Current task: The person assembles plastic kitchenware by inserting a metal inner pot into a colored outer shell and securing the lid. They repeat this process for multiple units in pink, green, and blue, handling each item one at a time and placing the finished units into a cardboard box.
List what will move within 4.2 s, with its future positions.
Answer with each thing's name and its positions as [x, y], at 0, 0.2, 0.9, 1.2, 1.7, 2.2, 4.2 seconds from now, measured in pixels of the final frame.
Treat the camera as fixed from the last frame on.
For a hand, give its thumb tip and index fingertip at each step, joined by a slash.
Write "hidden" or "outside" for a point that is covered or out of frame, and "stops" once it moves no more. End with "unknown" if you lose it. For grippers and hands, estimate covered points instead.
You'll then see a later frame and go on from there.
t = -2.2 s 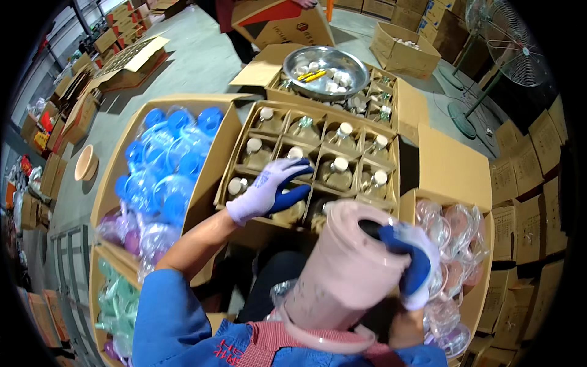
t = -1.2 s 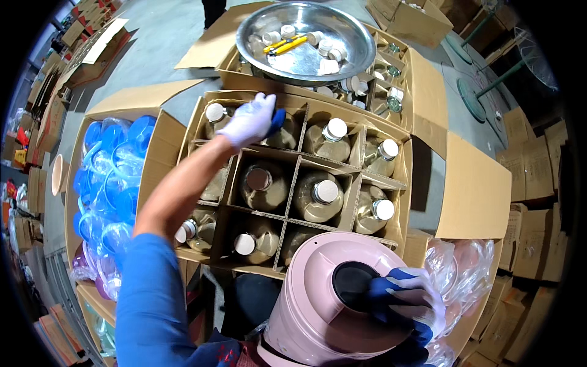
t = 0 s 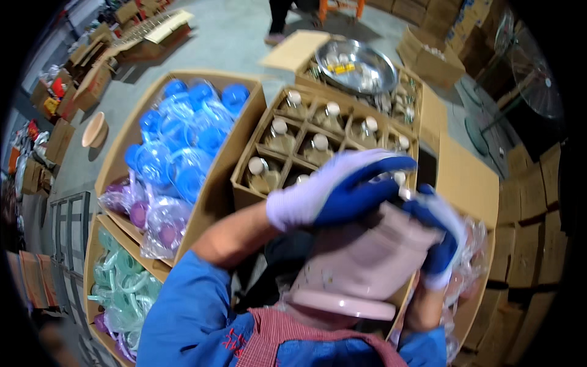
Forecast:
pink thermos shell with daisies: [360, 266] [375, 261] [350, 300] [344, 277] [342, 271] [328, 285] [354, 273]
pink screw-on base lid: [394, 206] [451, 155] [394, 191] [394, 191] [400, 192] hidden [388, 207]
silver glass thermos liner: [301, 180] [301, 180] [301, 180] [312, 189] [396, 148] [385, 234] hidden
left hand: [393, 191]/[411, 162] [317, 106]/[330, 103] [363, 249]/[381, 238] [309, 195]/[317, 177] [393, 148]/[421, 122] [372, 242]/[407, 187] [347, 168]/[367, 164]
right hand: [444, 222]/[427, 193] [472, 156]/[445, 138] [449, 269]/[411, 268] [394, 300]/[385, 277] [405, 156]/[373, 145] [391, 251]/[423, 209] [452, 237]/[427, 202]

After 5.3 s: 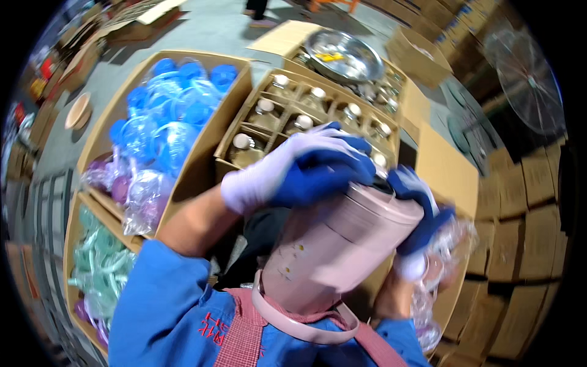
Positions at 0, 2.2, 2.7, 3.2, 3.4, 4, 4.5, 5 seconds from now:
pink thermos shell with daisies: [330, 252] [350, 291] [323, 245] [323, 245] [323, 245] [292, 254] [288, 259] [320, 206]
pink screw-on base lid: [381, 195] [432, 260] [364, 202] [364, 202] [364, 202] [302, 217] hidden hidden
clear plastic bag: hidden [266, 281] [330, 48] [309, 93] [328, 138] [266, 208] [267, 235] [310, 207]
left hand: [347, 188]/[363, 176] [262, 246]/[278, 243] [339, 100]/[350, 56] [290, 79]/[295, 73] [288, 128]/[298, 118] [241, 272]/[242, 250] [282, 261]/[270, 254] [164, 291]/[144, 271]
right hand: [442, 215]/[395, 181] [466, 277]/[439, 259] [426, 89]/[372, 82] [392, 103]/[385, 97] [416, 179]/[409, 182] [323, 334]/[304, 330] [336, 321]/[333, 315] [417, 252]/[410, 240]

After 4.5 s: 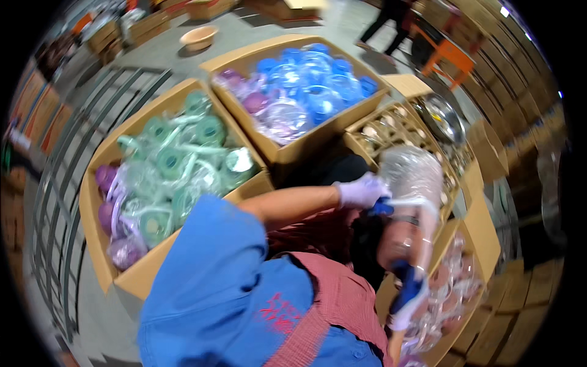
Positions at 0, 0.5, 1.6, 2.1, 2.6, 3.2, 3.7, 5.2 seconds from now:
pink thermos shell with daisies: [406, 206] [424, 194] [265, 161] [161, 153] [192, 188] [192, 188] [192, 188] hidden
green thermos shell: [171, 162] [171, 162] [128, 159] [123, 153] [154, 151] [385, 190] [384, 134] [428, 208]
green screw-on base lid: hidden hidden hidden hidden hidden hidden [425, 182] [454, 182]
clear plastic bag: [410, 179] [421, 191] [258, 160] [160, 165] [191, 194] [191, 194] hidden hidden
clear plastic bag: [171, 165] [171, 165] [131, 161] [123, 153] [156, 152] [383, 192] [441, 288] [386, 283]
left hand: [392, 214]/[384, 207] [294, 181]/[297, 152] [78, 192]/[85, 195] [73, 210]/[78, 207] [82, 221]/[85, 212] [318, 168]/[325, 153] [331, 83]/[335, 80] [441, 154]/[443, 156]
right hand: [412, 274]/[407, 272] [473, 239]/[468, 236] [396, 178]/[405, 151] [194, 106]/[177, 100] [245, 136]/[236, 118] [457, 262]/[453, 254] [448, 316]/[445, 305] [464, 192]/[463, 182]

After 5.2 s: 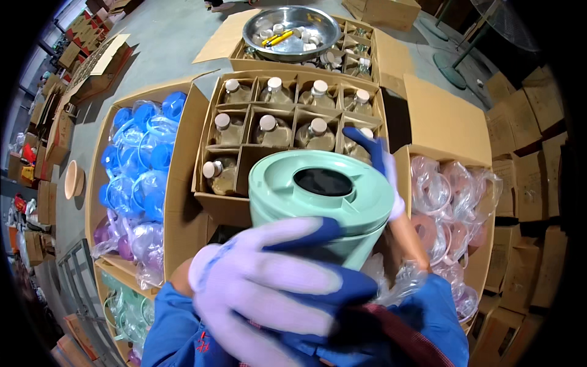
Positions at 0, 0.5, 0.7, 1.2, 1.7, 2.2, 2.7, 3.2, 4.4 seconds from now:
green thermos shell: [316, 240] [312, 207] [315, 196] [300, 221] [318, 231] [318, 231] [264, 346] [295, 285] [302, 281]
green screw-on base lid: [321, 188] [316, 148] [323, 139] [298, 159] [362, 97] [310, 142] [313, 142] [317, 141] [385, 186]
silver glass thermos liner: [220, 175] [220, 175] [220, 175] [220, 175] [214, 169] [205, 159] [202, 255] [302, 257] hidden
left hand: [253, 183]/[270, 159] [281, 156]/[300, 109] [210, 114]/[223, 104] [270, 159]/[284, 144] [233, 98]/[247, 87] [211, 138]/[210, 112] [60, 133]/[122, 5] [290, 219]/[313, 186] [249, 213]/[265, 200]
right hand: [361, 163]/[349, 142] [357, 133]/[325, 126] [391, 102]/[355, 109] [352, 173]/[329, 174] [366, 98]/[366, 84] [326, 143]/[334, 126] [327, 192]/[307, 117] [327, 142]/[325, 119] [319, 177]/[307, 177]

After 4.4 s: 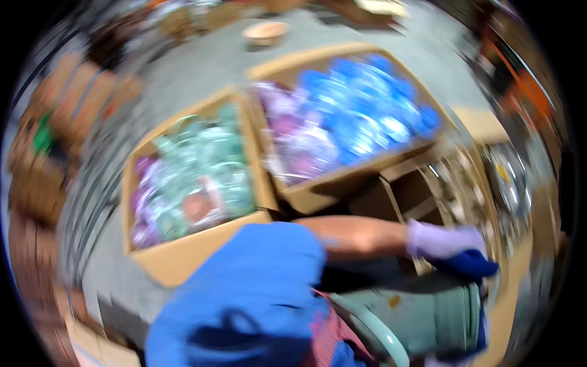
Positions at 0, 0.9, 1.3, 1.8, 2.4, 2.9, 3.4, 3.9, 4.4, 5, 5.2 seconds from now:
green thermos shell: [404, 321] [399, 324] [401, 324] [410, 333] [410, 315] [390, 328] [412, 329] [412, 329] [412, 329] [412, 329] [418, 327]
green screw-on base lid: [472, 317] [433, 295] [438, 292] [446, 305] [449, 276] [431, 275] [452, 302] [452, 302] [452, 302] [452, 302] [462, 302]
clear plastic bag: outside outside outside outside outside [450, 364] [543, 225] [532, 226] [534, 242] [499, 256] [465, 284]
left hand: [471, 269]/[476, 271] [454, 277]/[451, 285] [435, 299]/[455, 280] [465, 290]/[482, 278] [457, 288]/[468, 279] [425, 285]/[438, 279] [542, 176]/[531, 121] [519, 130]/[520, 126] [535, 182]/[540, 168] [501, 201]/[497, 202] [432, 248]/[443, 210]
right hand: [473, 281]/[464, 272] [474, 325]/[455, 319] [458, 329]/[449, 321] [489, 355]/[482, 306] [481, 334]/[479, 297] outside/[476, 362] [546, 262]/[549, 245] [529, 286]/[530, 275] [521, 307]/[520, 299] [497, 304]/[513, 293] [421, 364]/[429, 355]

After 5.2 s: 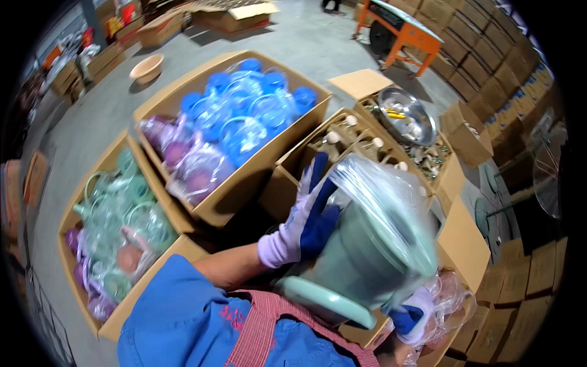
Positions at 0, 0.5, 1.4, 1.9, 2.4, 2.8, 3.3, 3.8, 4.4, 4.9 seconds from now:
green thermos shell: [362, 257] [325, 318] [327, 252] [355, 273] [397, 365] outside outside [390, 329] stops
green screw-on base lid: [394, 220] [387, 222] [375, 224] [421, 268] [452, 337] outside hidden hidden hidden hidden
clear plastic bag: [385, 202] [449, 270] [347, 208] [384, 281] outside outside outside [417, 361] stops
pink thermos with handle: hidden hidden hidden [412, 355] [412, 355] [412, 355] [412, 355] [408, 356] [412, 263] [357, 279]
clear plastic bag: hidden hidden hidden [408, 353] [408, 353] [408, 353] [408, 353] [410, 361] [424, 343] [279, 270]
left hand: [337, 189]/[332, 154] [420, 277]/[455, 263] [268, 258]/[278, 243] [299, 261]/[305, 256] outside [432, 347]/[431, 343] [440, 325]/[444, 322] [414, 351]/[422, 350] [362, 124]/[358, 129] [264, 320]/[266, 321]
right hand: [397, 293]/[399, 282] [459, 284]/[451, 266] [319, 352]/[322, 339] [297, 343]/[310, 338] outside outside outside outside [435, 358]/[435, 346] [462, 244]/[464, 236]

